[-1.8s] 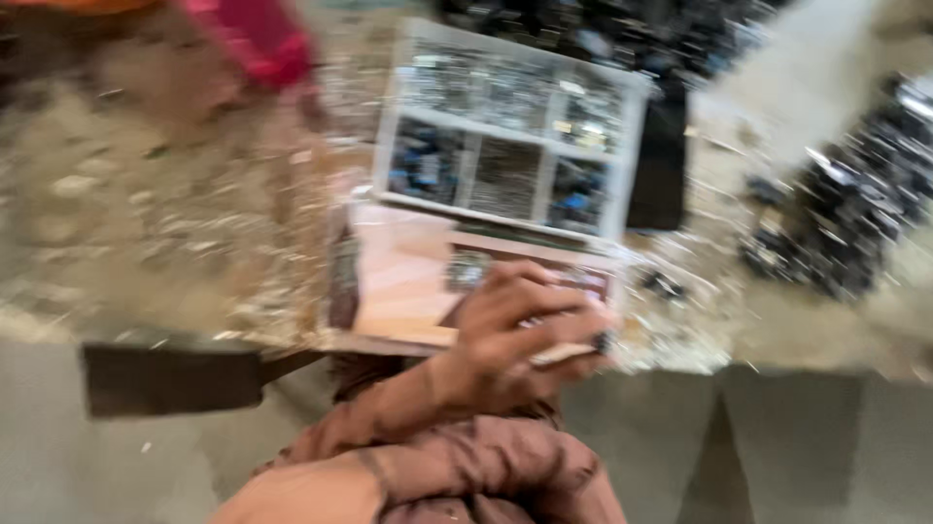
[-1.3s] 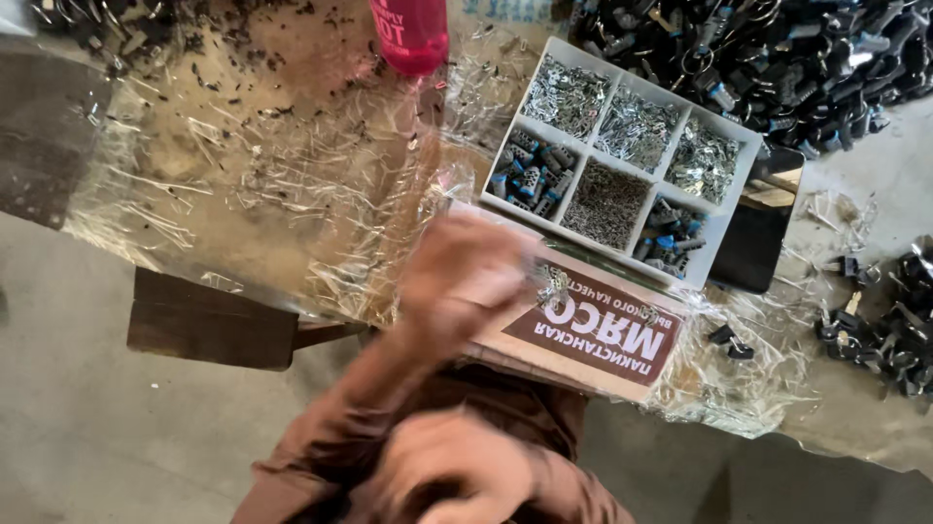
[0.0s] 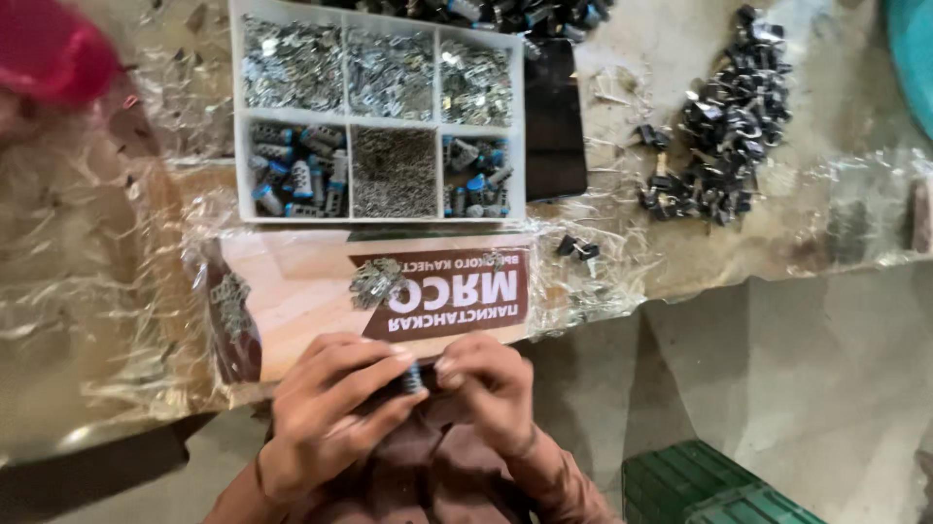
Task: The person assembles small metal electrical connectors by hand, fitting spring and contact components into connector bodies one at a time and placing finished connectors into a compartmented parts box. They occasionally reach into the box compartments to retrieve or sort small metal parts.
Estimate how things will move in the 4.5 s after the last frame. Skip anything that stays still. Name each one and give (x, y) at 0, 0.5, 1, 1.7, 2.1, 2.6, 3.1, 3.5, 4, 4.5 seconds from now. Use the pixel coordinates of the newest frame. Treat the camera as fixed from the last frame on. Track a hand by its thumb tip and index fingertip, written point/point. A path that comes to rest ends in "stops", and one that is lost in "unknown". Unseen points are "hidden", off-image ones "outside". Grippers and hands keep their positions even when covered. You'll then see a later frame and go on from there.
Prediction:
grey lock cylinder with blue cap: (413, 378) (440, 368) (451, 371) (442, 341) (441, 345) (437, 358) (441, 381) (414, 360) (433, 361) (452, 377)
left hand: (418, 394)/(407, 375) (439, 388)/(435, 344) (442, 389)/(450, 350) (441, 362)/(438, 318) (428, 350)/(437, 329) (425, 383)/(429, 340) (447, 387)/(443, 358) (417, 375)/(407, 343) (433, 378)/(430, 339) (446, 396)/(448, 357)
right hand: (440, 371)/(440, 358) (461, 363)/(466, 356) (464, 368)/(467, 345) (453, 341)/(455, 328) (448, 354)/(453, 337) (443, 359)/(447, 342) (442, 376)/(447, 358) (451, 352)/(482, 313) (457, 381)/(473, 359) (480, 376)/(485, 368)

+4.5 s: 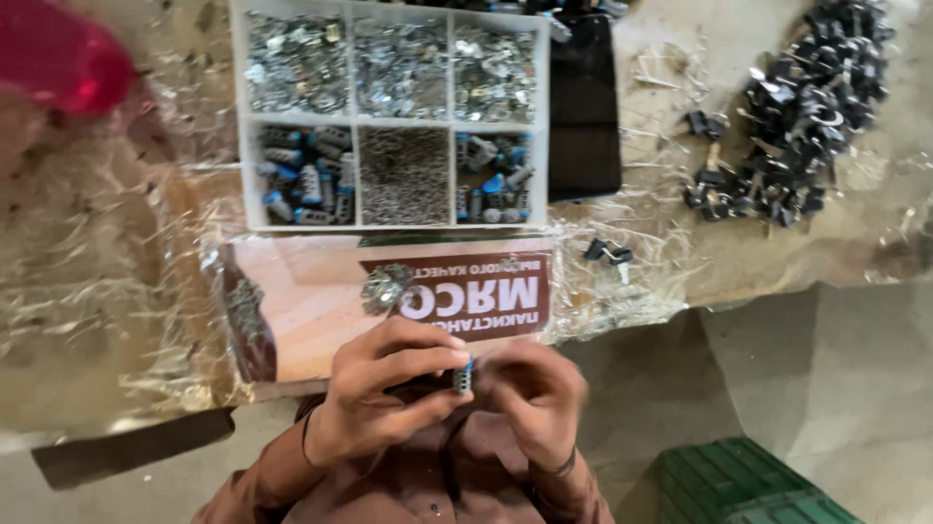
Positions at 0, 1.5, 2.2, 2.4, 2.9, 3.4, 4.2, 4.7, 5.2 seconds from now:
grey lock cylinder with blue cap: (464, 376) (386, 356) (438, 379) (439, 382) (442, 379) (392, 345) (400, 345) stops
left hand: (458, 394)/(459, 355) (390, 375)/(377, 334) (427, 397)/(430, 354) (432, 403)/(434, 356) (430, 395)/(437, 357) (394, 359)/(385, 322) (402, 361)/(392, 326) stops
right hand: (499, 371)/(504, 364) (456, 374)/(457, 358) (460, 374)/(471, 369) (454, 373)/(463, 371) (459, 382)/(457, 363) (573, 136)/(629, 107) (549, 136)/(620, 100) (552, 137)/(616, 91) (550, 139)/(637, 86)

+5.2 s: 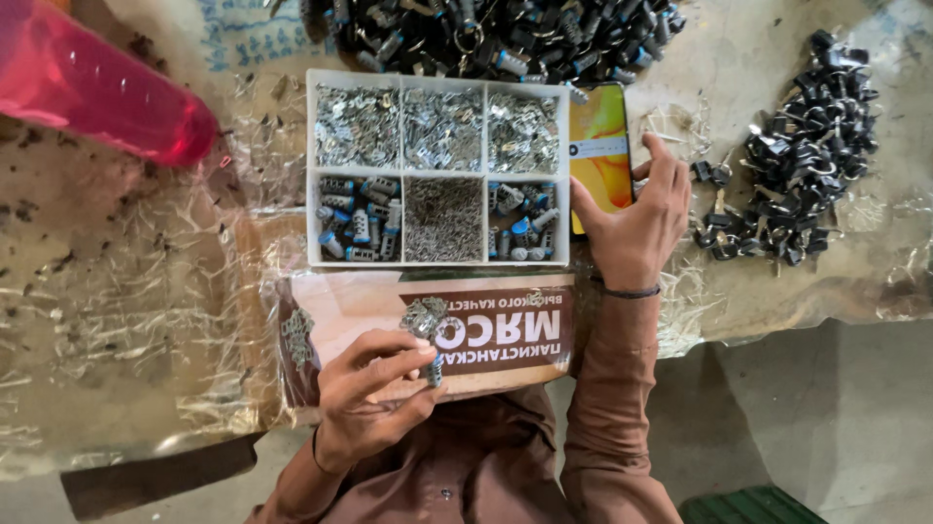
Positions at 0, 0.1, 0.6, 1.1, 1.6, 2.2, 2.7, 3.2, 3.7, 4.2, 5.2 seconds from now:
grey lock cylinder with blue cap: (434, 371) (435, 369) (435, 367) (435, 366) (438, 366) (440, 365) (438, 366) (487, 404) (483, 406) (458, 386) (480, 399)
left hand: (434, 386)/(426, 351) (434, 385)/(426, 350) (436, 380)/(426, 347) (435, 381)/(424, 346) (439, 377)/(431, 346) (441, 378)/(432, 344) (439, 378)/(429, 345) (481, 418)/(481, 384) (476, 424)/(476, 387) (462, 405)/(451, 368) (482, 419)/(477, 380)
right hand: (569, 182)/(647, 136) (572, 181)/(646, 136) (603, 182)/(649, 148) (645, 160)/(642, 150) (651, 159)/(644, 154) (650, 168)/(632, 144) (702, 235)/(682, 213) (511, 390)/(498, 376) (503, 404)/(497, 381) (496, 380)/(544, 319) (528, 385)/(535, 379)

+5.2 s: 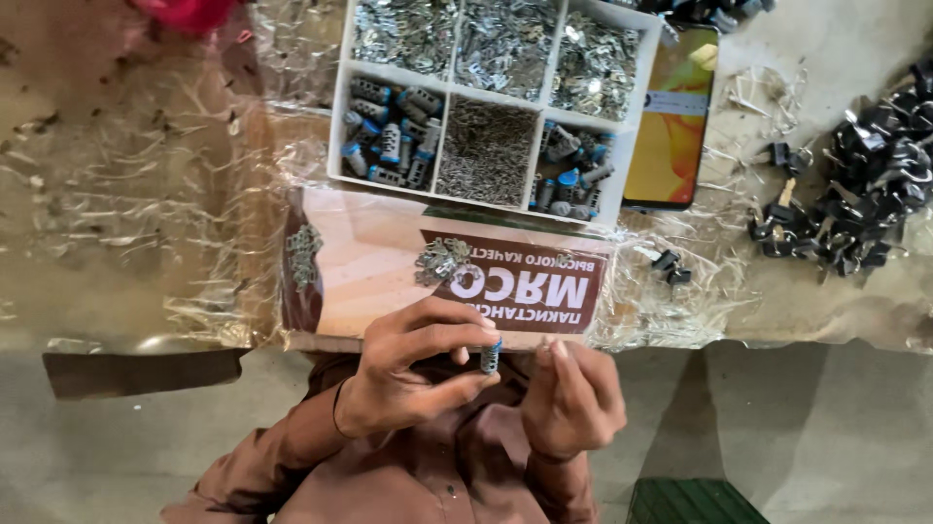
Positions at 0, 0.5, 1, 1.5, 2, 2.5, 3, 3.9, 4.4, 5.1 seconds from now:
grey lock cylinder with blue cap: (490, 357) (485, 357) (494, 366) (504, 372) (489, 361) (485, 363) (495, 375) (493, 391) (497, 385) (235, 341)
left hand: (487, 378)/(491, 336) (482, 375)/(485, 338) (481, 386)/(496, 344) (488, 387)/(507, 353) (481, 377)/(492, 340) (479, 378)/(490, 340) (488, 394)/(500, 355) (480, 407)/(494, 370) (485, 403)/(498, 371) (265, 354)/(209, 320)
right hand: (538, 350)/(549, 346) (525, 351)/(536, 346) (515, 367)/(545, 371) (518, 361)/(542, 334) (519, 315)/(566, 280) (538, 346)/(557, 317) (524, 386)/(534, 383) (514, 394)/(521, 391) (512, 396)/(528, 376) (322, 316)/(333, 247)

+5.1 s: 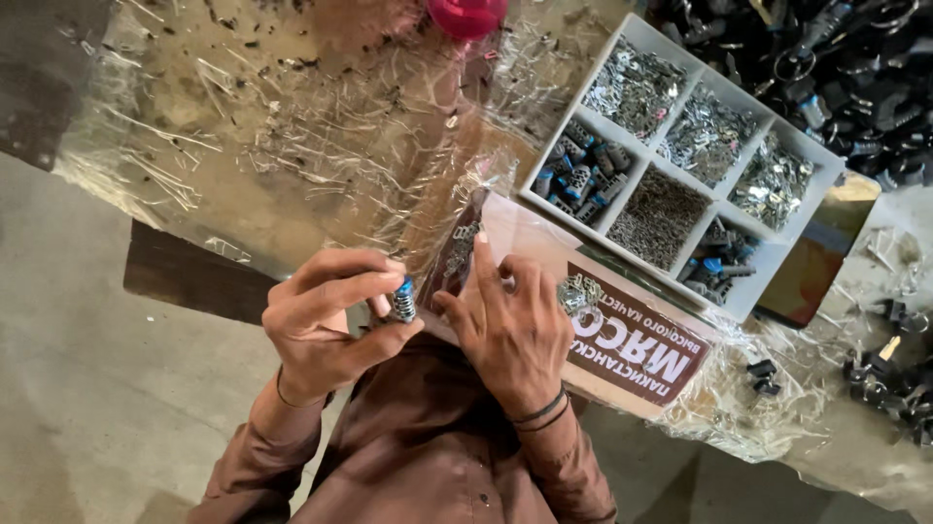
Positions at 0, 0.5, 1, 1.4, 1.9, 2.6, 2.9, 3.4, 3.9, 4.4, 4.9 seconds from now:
grey lock cylinder with blue cap: (404, 301) (534, 378) (562, 391) (570, 403) (585, 419) (560, 355) (516, 323) stops
pair of black-headed keys on a ring: (762, 377) (762, 377) (762, 377) (762, 377) (762, 377) (762, 380) (754, 463) (545, 378) (530, 362) (512, 356) (513, 357)
left hand: (417, 322)/(397, 276) (521, 394)/(539, 355) (543, 407)/(570, 371) (552, 419)/(575, 378) (580, 433)/(608, 399) (544, 358)/(564, 345) (503, 330)/(519, 316) (492, 326)/(514, 314) (499, 332)/(514, 317) (506, 338)/(513, 327) (497, 341)/(513, 324)
right hand: (445, 304)/(485, 250) (568, 410)/(565, 396) (582, 414)/(606, 411) (569, 414)/(579, 407) (591, 423)/(604, 403) (762, 378)/(795, 372) (752, 464)/(756, 449) (544, 387)/(557, 377) (528, 362)/(541, 356) (520, 353)/(530, 350) (524, 357)/(529, 347)

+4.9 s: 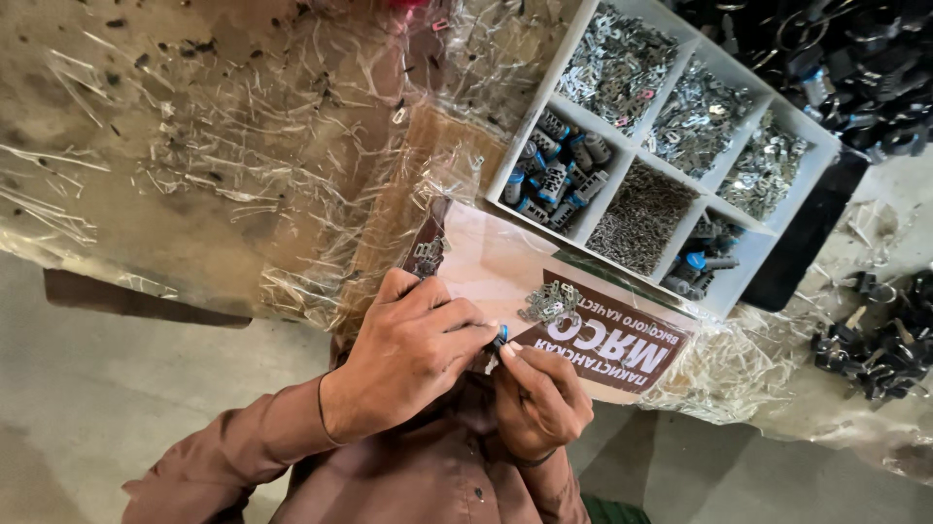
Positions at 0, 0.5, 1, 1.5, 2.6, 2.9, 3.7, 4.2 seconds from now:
grey lock cylinder with blue cap: (497, 335) (509, 336) (525, 376) (520, 391) (527, 386) hidden hidden hidden
pair of black-headed keys on a ring: (494, 355) (558, 389) (557, 388) (551, 395) (582, 413) hidden hidden hidden
left hand: (477, 350)/(492, 334) (470, 359)/(501, 324) (501, 379)/(528, 365) (508, 394)/(522, 385) (511, 390)/(537, 378) (495, 359)/(485, 335) (507, 342)/(503, 331) (551, 356)/(556, 338)
right hand: (505, 355)/(511, 349) (553, 389)/(561, 373) (546, 383)/(562, 371) (540, 384)/(549, 375) (544, 399)/(559, 389) (747, 298)/(716, 297) (706, 298)/(734, 282) (671, 253)/(681, 244)

